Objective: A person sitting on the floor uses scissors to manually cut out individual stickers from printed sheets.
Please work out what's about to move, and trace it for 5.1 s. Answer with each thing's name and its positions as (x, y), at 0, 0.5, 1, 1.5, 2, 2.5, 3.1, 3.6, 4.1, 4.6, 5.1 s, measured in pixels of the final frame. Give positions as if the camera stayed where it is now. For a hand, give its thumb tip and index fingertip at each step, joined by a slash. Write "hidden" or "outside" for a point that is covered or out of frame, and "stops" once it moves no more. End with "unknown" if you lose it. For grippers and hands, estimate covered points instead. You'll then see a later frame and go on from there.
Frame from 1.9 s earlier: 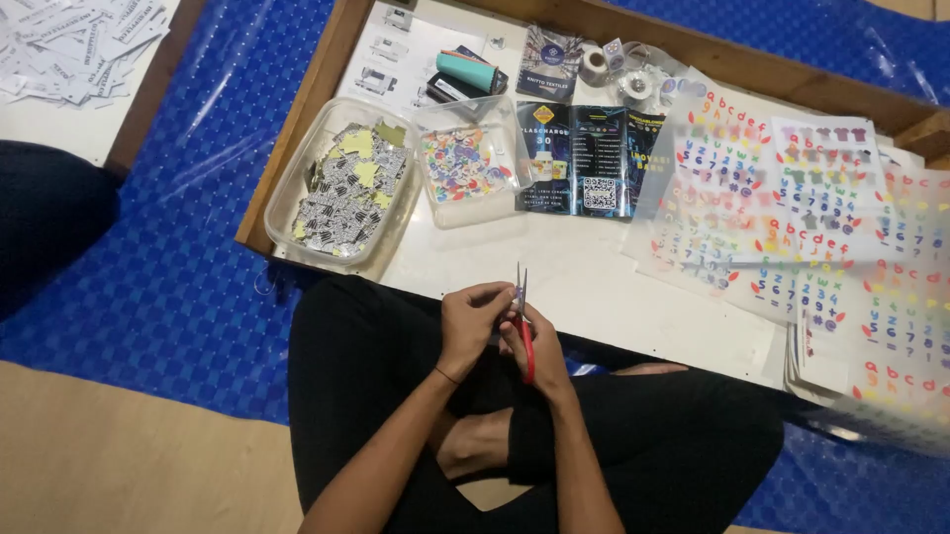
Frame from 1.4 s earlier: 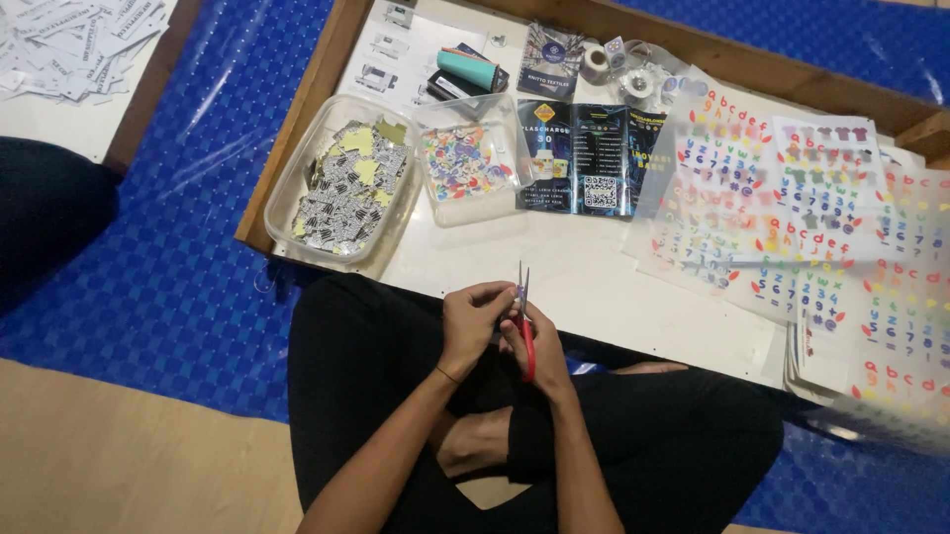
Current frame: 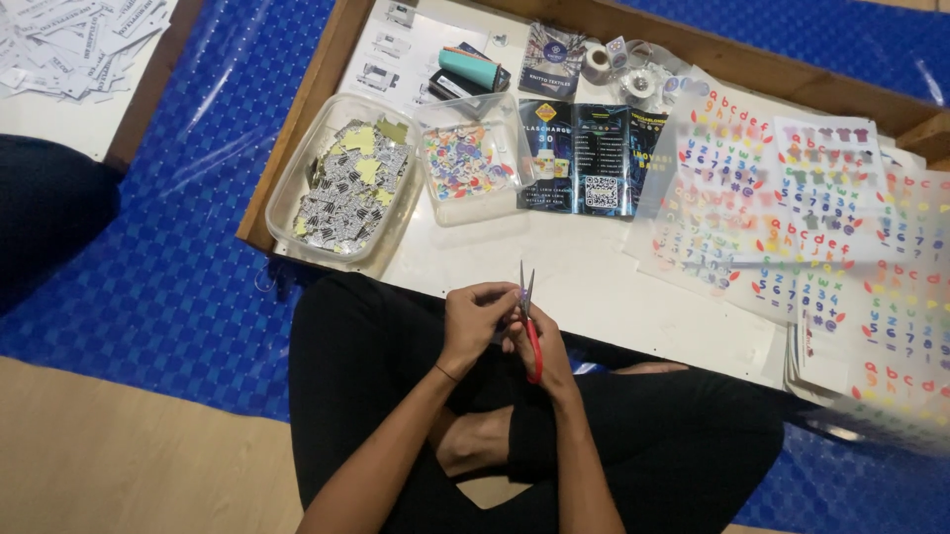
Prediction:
red-handled scissors: (530, 322) (529, 320) (529, 322) (529, 321) (554, 313) (556, 312) (557, 309) (526, 318) stops
right hand: (510, 321)/(503, 323) (511, 319)/(505, 323) (510, 318)/(506, 323) (506, 322)/(506, 322) (531, 305)/(531, 305) (533, 306)/(531, 306) (533, 303)/(534, 305) (498, 320)/(502, 317) (500, 318)/(500, 312) stops

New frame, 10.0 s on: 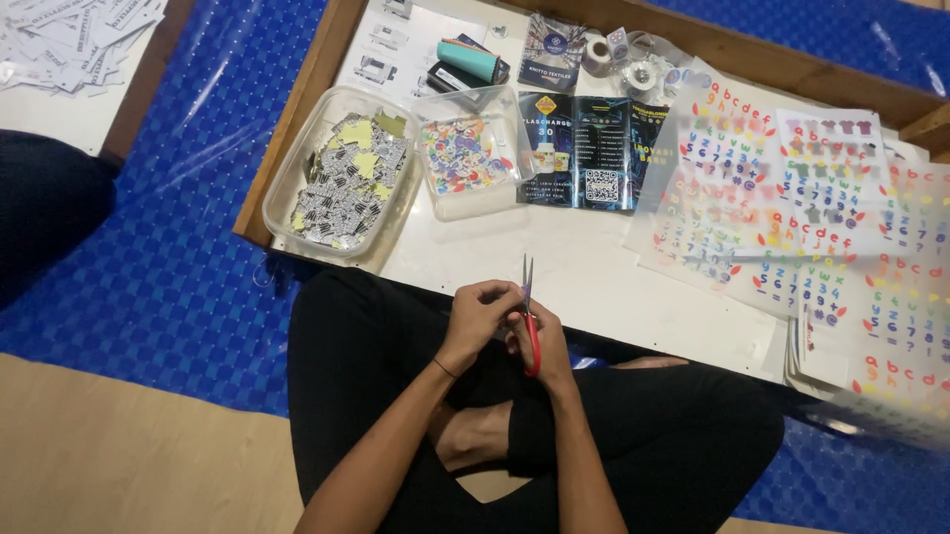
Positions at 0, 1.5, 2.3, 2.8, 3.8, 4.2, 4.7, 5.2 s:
red-handled scissors: (528, 314) (556, 309) (527, 316) stops
right hand: (509, 314)/(503, 320) (534, 300)/(531, 302) (497, 320)/(500, 314) (500, 317)/(501, 318) stops

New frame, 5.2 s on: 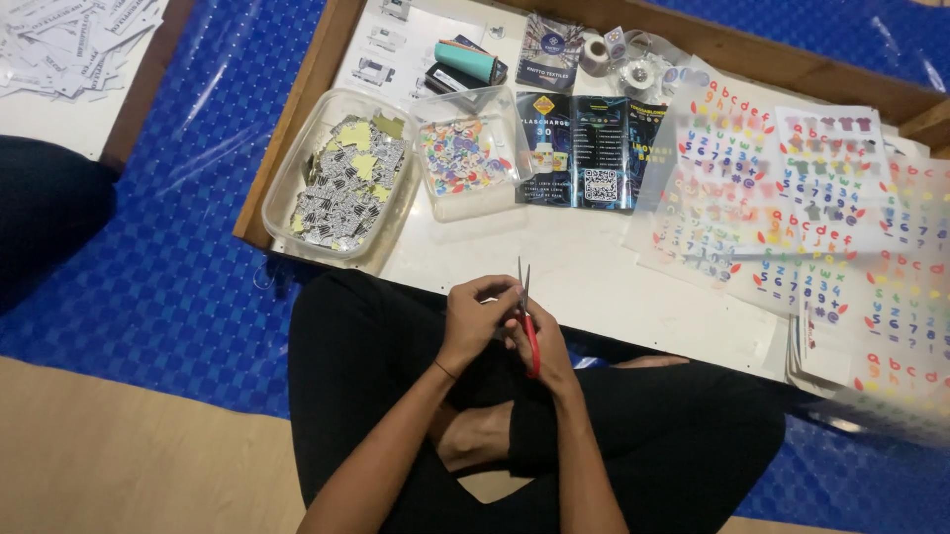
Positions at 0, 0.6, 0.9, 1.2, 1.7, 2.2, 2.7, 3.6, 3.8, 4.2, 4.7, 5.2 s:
red-handled scissors: (527, 316) (528, 317) (550, 307) (549, 307) (554, 307) (527, 317) stops
right hand: (503, 320)/(502, 321) (505, 315)/(504, 321) (522, 298)/(523, 302) (523, 303)/(523, 301) (528, 300)/(529, 302) (498, 318)/(501, 316) (497, 317)/(500, 319) (496, 314)/(500, 319) (500, 312)/(501, 319) (502, 309)/(502, 319) (501, 314)/(498, 310) (502, 320)/(505, 310)

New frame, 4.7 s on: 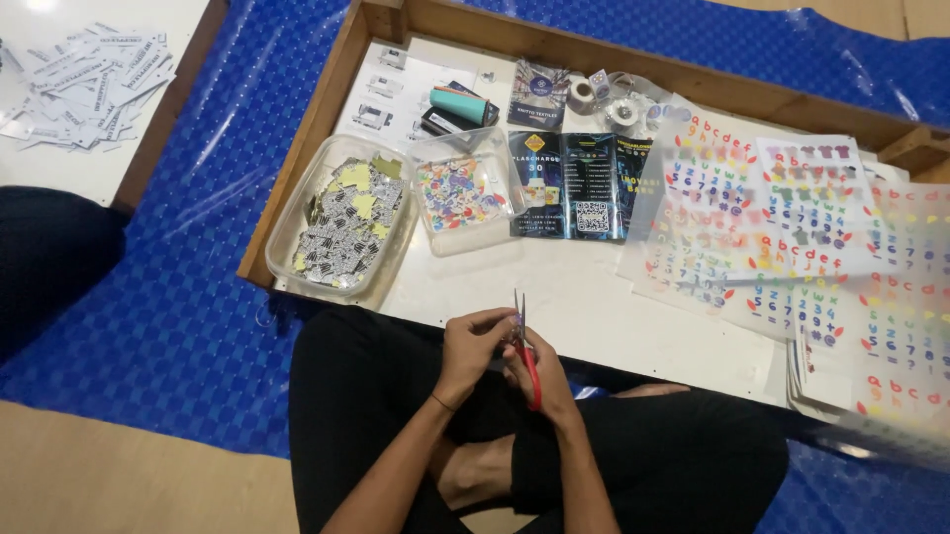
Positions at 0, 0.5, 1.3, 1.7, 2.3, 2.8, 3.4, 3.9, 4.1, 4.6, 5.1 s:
red-handled scissors: (524, 349) (525, 350) (525, 347) (525, 346) (536, 341) (546, 337) (538, 340) (525, 344) stops
right hand: (498, 346)/(497, 343) (500, 353)/(504, 343) (506, 345)/(508, 344) (503, 345)/(507, 343) (515, 333)/(518, 335) (524, 331)/(523, 336) (515, 334)/(515, 340) (496, 345)/(500, 339) (498, 344)/(500, 337) (503, 338)/(498, 336) (502, 337)/(500, 342)

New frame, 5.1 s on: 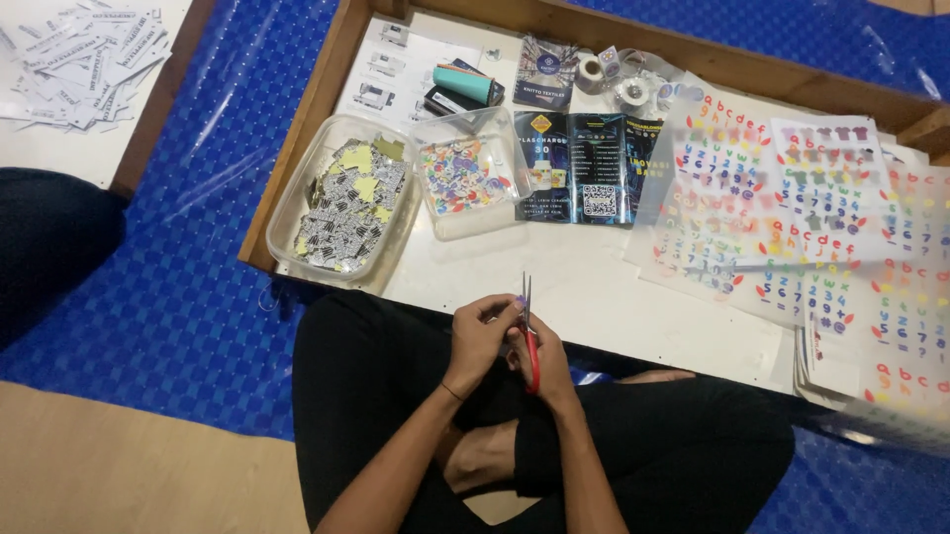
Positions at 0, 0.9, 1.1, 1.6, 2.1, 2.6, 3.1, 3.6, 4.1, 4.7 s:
red-handled scissors: (528, 331) (529, 331) (527, 330) (556, 321) (567, 318) (565, 318) (569, 319) (563, 319) (569, 239) (529, 159)
small purple sticker piece: (521, 301) (524, 308) (522, 310) (526, 309) (540, 310) (539, 312) (540, 317) (536, 320) (540, 236) hidden
left hand: (521, 307)/(520, 299) (526, 309)/(520, 301) (523, 307)/(519, 300) (522, 307)/(519, 298) (539, 319)/(542, 310) (535, 316)/(536, 303) (534, 315)/(539, 312) (533, 316)/(539, 312) (505, 285)/(513, 274) (513, 289)/(522, 280)
right hand: (506, 325)/(504, 330) (508, 325)/(503, 330) (505, 324)/(504, 331) (536, 309)/(530, 316) (547, 307)/(542, 312) (543, 310)/(541, 311) (549, 309)/(544, 313) (542, 315)/(538, 320) (548, 232)/(545, 252) (508, 164)/(531, 158)

